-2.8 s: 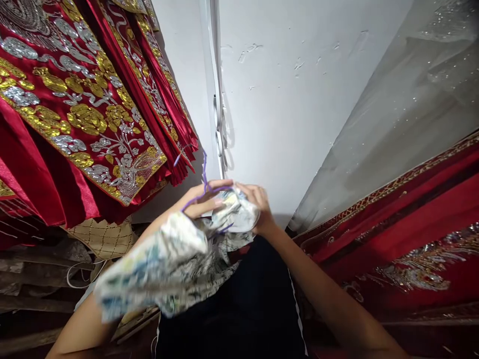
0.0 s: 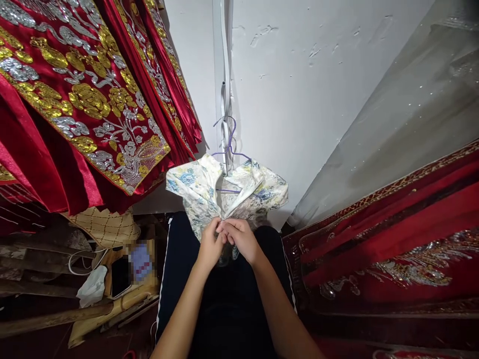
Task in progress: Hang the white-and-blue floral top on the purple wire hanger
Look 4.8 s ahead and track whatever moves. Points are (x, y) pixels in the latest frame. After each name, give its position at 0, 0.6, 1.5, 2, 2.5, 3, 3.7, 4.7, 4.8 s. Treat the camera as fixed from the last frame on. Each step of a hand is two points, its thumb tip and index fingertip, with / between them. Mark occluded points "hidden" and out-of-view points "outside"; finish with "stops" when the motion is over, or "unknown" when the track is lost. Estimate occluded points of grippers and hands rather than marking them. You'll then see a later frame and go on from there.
white-and-blue floral top: (225, 199) (229, 201) (224, 203) (239, 219) (231, 241) (252, 227) (226, 227) (223, 222) (232, 217)
purple wire hanger: (228, 169) (228, 169) (228, 169) (228, 169) (228, 169) (228, 169) (228, 169) (242, 175) (240, 170)
left hand: (224, 229)/(224, 226) (226, 207)/(225, 198) (161, 202)/(165, 205) (221, 215)/(225, 216) (228, 212)/(234, 196) (226, 236)/(216, 245) (186, 217)/(184, 221) (183, 177)/(196, 165) (183, 178)/(194, 172)
right hand: (222, 223)/(219, 234) (233, 160)/(229, 170) (225, 216)/(224, 228) (241, 209)/(235, 218) (244, 211)/(226, 220) (280, 191)/(283, 182) (263, 197)/(266, 199) (256, 210)/(252, 208) (274, 196)/(294, 172)

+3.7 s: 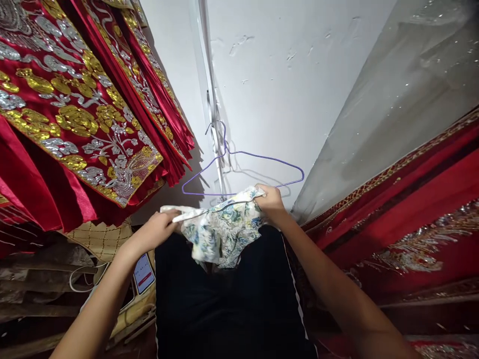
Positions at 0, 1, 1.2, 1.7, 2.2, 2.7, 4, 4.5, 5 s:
white-and-blue floral top: (222, 229) (219, 224) (228, 219) (232, 216) (238, 207) (254, 206) (221, 200) (225, 205) (225, 205)
purple wire hanger: (239, 173) (233, 177) (232, 172) (229, 175) (227, 171) (248, 151) (201, 158) (216, 177) (214, 174)
left hand: (183, 222)/(181, 226) (177, 184)/(189, 170) (177, 184)/(188, 178) (175, 171)/(176, 164) (183, 174)/(184, 176) (196, 161)/(208, 164) (209, 204)/(212, 196) (229, 222)/(226, 231) (232, 237)/(235, 244)
right hand: (257, 196)/(260, 198) (250, 209)/(247, 208) (267, 195)/(285, 170) (275, 197)/(279, 199) (301, 171)/(277, 181) (316, 206)/(304, 210) (266, 149)/(263, 152) (286, 168)/(279, 172) (254, 225)/(255, 223)

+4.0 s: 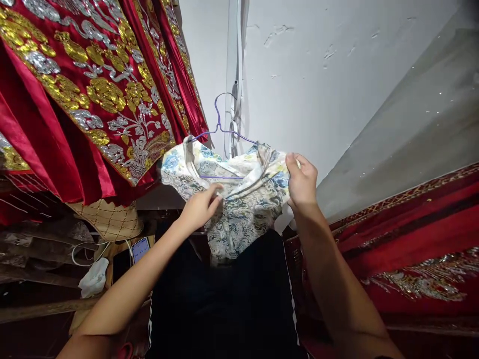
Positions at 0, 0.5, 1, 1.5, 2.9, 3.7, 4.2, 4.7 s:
white-and-blue floral top: (234, 197) (236, 204) (236, 203) (232, 200) (236, 204) (253, 205) (224, 230) (233, 249)
purple wire hanger: (221, 153) (234, 173) (234, 170) (234, 170) (234, 170) (246, 175) (232, 166) (232, 166)
left hand: (221, 200)/(223, 192) (238, 221)/(234, 229) (239, 236)/(241, 243) (239, 235)/(245, 234) (236, 183)/(221, 179) (211, 188)/(214, 184) (189, 211)/(188, 199) (243, 260)/(253, 251)
right hand: (289, 151)/(283, 154) (306, 173)/(296, 178) (262, 227)/(263, 226) (235, 238)/(234, 235) (239, 179)/(236, 183) (332, 205)/(328, 210) (270, 214)/(269, 210) unknown

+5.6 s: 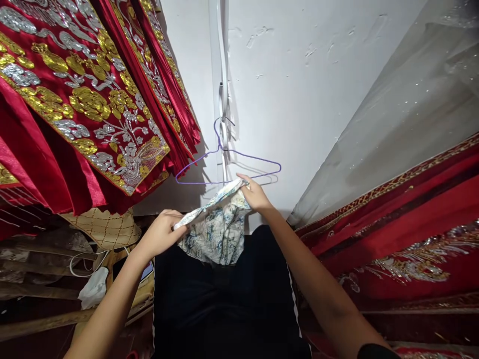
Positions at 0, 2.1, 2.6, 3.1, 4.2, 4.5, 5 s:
white-and-blue floral top: (217, 225) (235, 204) (237, 197) (221, 202) (241, 206) (224, 197) (225, 212)
purple wire hanger: (225, 167) (229, 168) (228, 158) (198, 165) (251, 168) (223, 161) (230, 171)
left hand: (188, 226)/(180, 237) (181, 175)/(184, 173) (186, 160)/(190, 155) (178, 169)/(178, 159) (177, 182)/(195, 186) (185, 191)/(188, 187) (204, 228)/(203, 219)
right hand: (243, 187)/(237, 179) (301, 169)/(287, 169) (303, 156)/(295, 156) (269, 161)/(257, 164) (312, 170)/(303, 171) (280, 167)/(272, 169) (274, 203)/(276, 205)

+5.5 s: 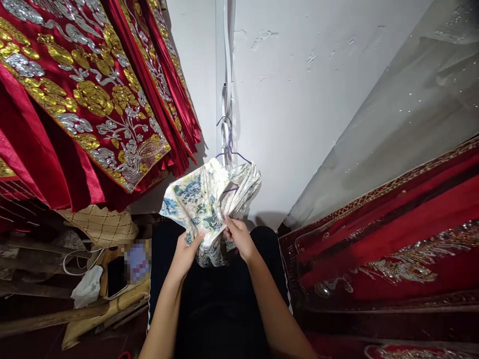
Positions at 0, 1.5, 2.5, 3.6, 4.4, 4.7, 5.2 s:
white-and-blue floral top: (213, 205) (221, 200) (222, 200) (241, 214) (232, 225) (221, 230) (223, 219)
purple wire hanger: (230, 170) (230, 170) (230, 170) (230, 170) (230, 170) (230, 170) (245, 171)
left hand: (205, 233)/(205, 231) (229, 230)/(228, 232) (166, 196)/(167, 202) (232, 204)/(239, 204) (220, 225)/(218, 229) (195, 244)/(190, 244) (184, 200)/(184, 200)
right hand: (225, 216)/(227, 231) (240, 158)/(236, 166) (226, 213)/(223, 223) (231, 216)/(227, 222) (238, 185)/(234, 181) (242, 192)/(243, 195) (254, 203)/(257, 202)

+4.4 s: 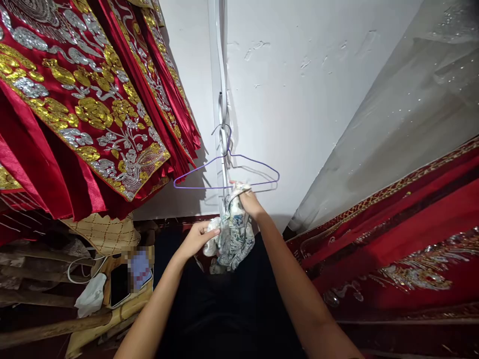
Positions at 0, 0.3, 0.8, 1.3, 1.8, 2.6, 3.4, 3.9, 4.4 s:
white-and-blue floral top: (233, 231) (221, 237) (223, 225) (218, 228) (219, 229) (247, 213) (246, 199) (254, 193) (256, 258)
purple wire hanger: (227, 173) (227, 173) (244, 177) (241, 177) (243, 176) (235, 173) (234, 162) (248, 157) (212, 202)
left hand: (220, 231)/(218, 235) (195, 251)/(190, 252) (183, 206)/(183, 207) (184, 199)/(177, 203) (195, 182)/(202, 175) (193, 177)/(192, 165) (192, 171)/(194, 167) (203, 174)/(205, 167) (222, 175)/(227, 180)
right hand: (237, 190)/(233, 186) (242, 197)/(244, 200) (254, 208)/(257, 207) (243, 207)/(246, 209) (252, 209)/(248, 198) (280, 178)/(268, 184) unknown

